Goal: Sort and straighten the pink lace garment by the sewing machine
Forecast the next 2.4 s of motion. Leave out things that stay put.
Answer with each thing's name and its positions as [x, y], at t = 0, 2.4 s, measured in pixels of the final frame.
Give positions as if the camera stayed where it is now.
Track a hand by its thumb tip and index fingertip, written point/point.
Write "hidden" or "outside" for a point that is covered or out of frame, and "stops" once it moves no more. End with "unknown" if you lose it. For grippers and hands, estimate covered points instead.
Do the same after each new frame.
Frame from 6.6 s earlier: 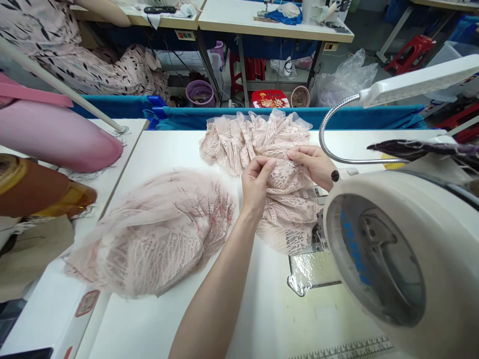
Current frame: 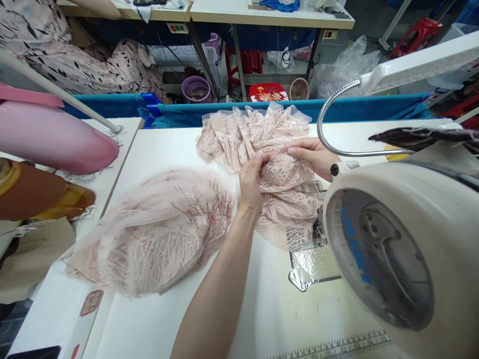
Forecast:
left hand: [261, 150]/[271, 156] [260, 169]/[262, 171]

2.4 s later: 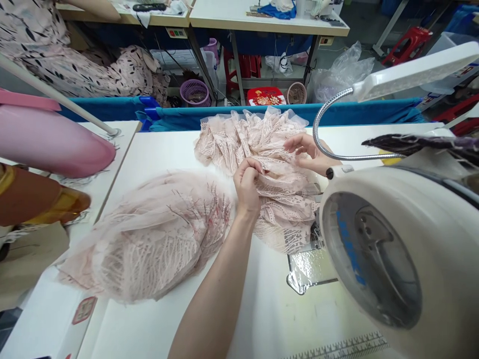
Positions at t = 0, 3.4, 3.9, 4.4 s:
left hand: [258, 172]/[260, 174] [265, 160]/[260, 183] [285, 177]/[284, 183] [270, 175]/[273, 170]

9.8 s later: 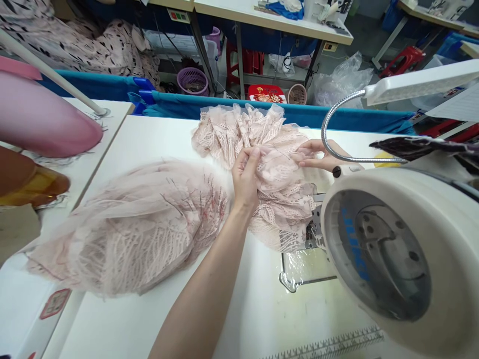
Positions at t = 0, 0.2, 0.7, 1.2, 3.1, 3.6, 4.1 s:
left hand: [260, 146]/[261, 158] [251, 143]/[257, 161] [273, 150]/[270, 159] [290, 162]/[286, 167] [275, 159]/[276, 169] [271, 155]/[271, 169] [273, 158]/[275, 166]

